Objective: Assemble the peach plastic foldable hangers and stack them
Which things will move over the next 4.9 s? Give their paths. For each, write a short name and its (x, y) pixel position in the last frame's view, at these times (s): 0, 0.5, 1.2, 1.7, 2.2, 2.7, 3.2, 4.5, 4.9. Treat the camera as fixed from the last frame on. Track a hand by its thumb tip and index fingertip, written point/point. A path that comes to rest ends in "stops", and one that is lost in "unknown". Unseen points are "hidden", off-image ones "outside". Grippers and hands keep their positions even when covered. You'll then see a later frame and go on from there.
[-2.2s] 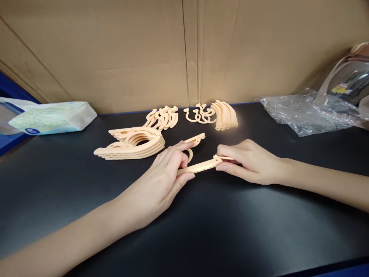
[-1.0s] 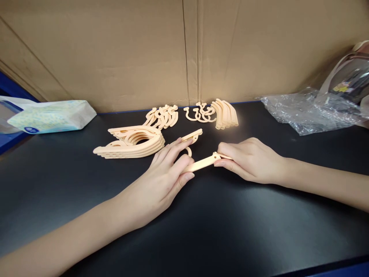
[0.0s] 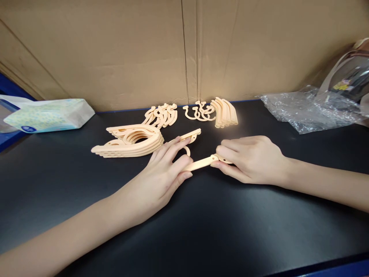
peach foldable hanger: (192, 157) (193, 158) (193, 159) (193, 165) (193, 163) (194, 164) (195, 165) (194, 158) (194, 156)
left hand: (190, 172)/(193, 171) (190, 173)/(193, 172) (190, 173)/(192, 173) (197, 183)/(196, 164) (197, 183)/(197, 154) (198, 184)/(197, 156) (199, 187)/(194, 147) (196, 182)/(195, 148) (198, 182)/(195, 147)
right hand: (214, 161)/(227, 161) (214, 162)/(229, 161) (213, 162)/(230, 163) (220, 180)/(227, 178) (225, 169)/(218, 172) (215, 173)/(217, 167) (218, 190)/(216, 177) (223, 167)/(213, 172) (220, 155)/(211, 156)

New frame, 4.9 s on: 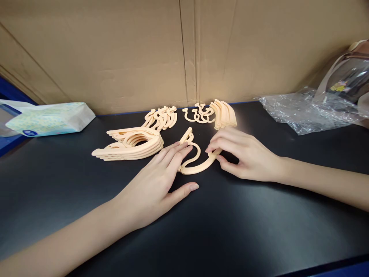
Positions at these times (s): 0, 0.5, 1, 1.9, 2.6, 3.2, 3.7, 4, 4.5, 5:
peach foldable hanger: (194, 158) (194, 163) (198, 163) (202, 176) (199, 172) (198, 170) (200, 171) (165, 146) (125, 132) (127, 136)
left hand: (198, 184)/(195, 149) (190, 172)/(197, 154) (187, 175)/(198, 158) (197, 185)/(198, 150) (202, 195)/(195, 156) (196, 188)/(194, 147) (199, 191)/(200, 151) (164, 160)/(168, 121) (122, 141)/(122, 114) (124, 145)/(124, 118)
right hand: (220, 157)/(211, 158) (217, 151)/(213, 155) (213, 153)/(208, 150) (212, 183)/(200, 159) (213, 182)/(197, 166) (213, 194)/(200, 153) (215, 195)/(199, 151) (217, 180)/(201, 135) (211, 164)/(203, 154) (211, 164)/(203, 154)

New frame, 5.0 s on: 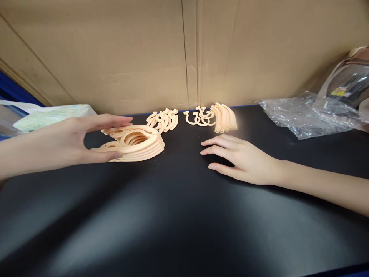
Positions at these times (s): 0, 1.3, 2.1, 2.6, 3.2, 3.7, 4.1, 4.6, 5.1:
left hand: (127, 147)/(127, 121) (129, 152)/(130, 123) (199, 173)/(201, 149) stops
right hand: (211, 167)/(203, 157) (211, 167)/(203, 156) (214, 166)/(204, 149) (213, 167)/(202, 146) (212, 166)/(201, 147) (212, 166)/(202, 147) (212, 166)/(202, 149) (234, 103)/(232, 102) (218, 107)/(229, 105)

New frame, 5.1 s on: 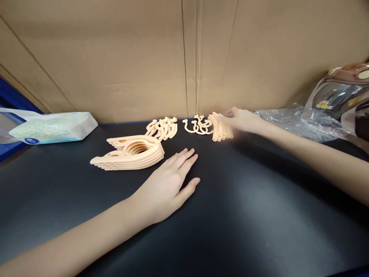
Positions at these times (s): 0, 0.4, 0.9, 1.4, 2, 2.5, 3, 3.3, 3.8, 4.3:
pair of long peach hanger arms: (229, 127) (232, 127) (234, 119) (235, 127) (232, 127) (231, 127) (233, 127) (233, 114) (217, 171) (216, 185)
left hand: (198, 180)/(197, 157) (199, 179)/(197, 157) (198, 180)/(197, 158) (199, 179)/(198, 158) (200, 179)/(198, 158) (199, 180)/(197, 157) (199, 179)/(197, 156) (198, 179)/(197, 157) (203, 182)/(200, 158) (200, 189)/(198, 186)
right hand: (216, 118)/(226, 115) (223, 120)/(226, 116) (228, 115)/(231, 109) (230, 122)/(231, 115) (224, 118)/(229, 113) (221, 121)/(228, 114) (224, 122)/(229, 114) (229, 113)/(231, 104) (216, 177)/(203, 168) (219, 198)/(209, 181)

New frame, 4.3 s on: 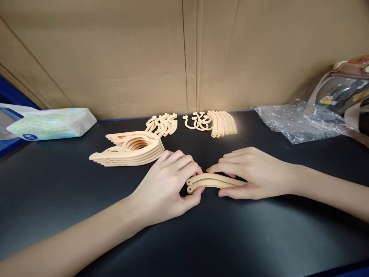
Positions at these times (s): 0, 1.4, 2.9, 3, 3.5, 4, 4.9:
pair of long peach hanger arms: (217, 181) (221, 192) stops
peach hanger hook: hidden hidden (209, 136) (215, 149) (219, 159) (222, 161) (222, 160)
left hand: (200, 184)/(199, 181) (187, 167)/(202, 159) (191, 170)/(195, 153) (191, 169)/(196, 153) unknown
right hand: (220, 193)/(210, 177) (221, 154)/(214, 152) (217, 146)/(219, 148) (223, 157)/(225, 159) (226, 167)/(230, 169) (226, 170)/(233, 171) (230, 165)/(223, 161)

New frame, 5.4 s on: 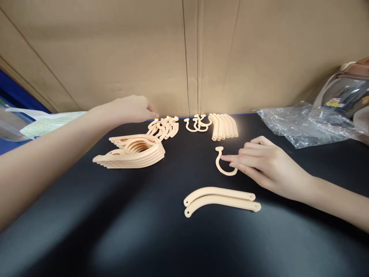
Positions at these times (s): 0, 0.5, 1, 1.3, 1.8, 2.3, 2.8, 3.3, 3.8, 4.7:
pair of small peach hanger clips: (152, 127) (151, 128) (145, 126) (144, 119) (187, 144) (196, 153) (196, 154) (188, 157) stops
left hand: (161, 112)/(155, 117) (158, 123)/(153, 126) (156, 126)/(156, 123) (154, 111)/(153, 114) (201, 140)/(196, 137) (203, 151)/(202, 154) (197, 145)/(197, 145) (192, 177)/(199, 172) (200, 229)/(207, 179) (199, 225)/(207, 185)
right hand: (237, 164)/(224, 163) (236, 163)/(227, 166) (235, 163)/(227, 167) (235, 164)/(228, 167) (234, 165)/(229, 169) (234, 166)/(229, 171) (234, 166)/(231, 171) (234, 165)/(228, 169) (234, 158)/(222, 149) (238, 155)/(222, 153)

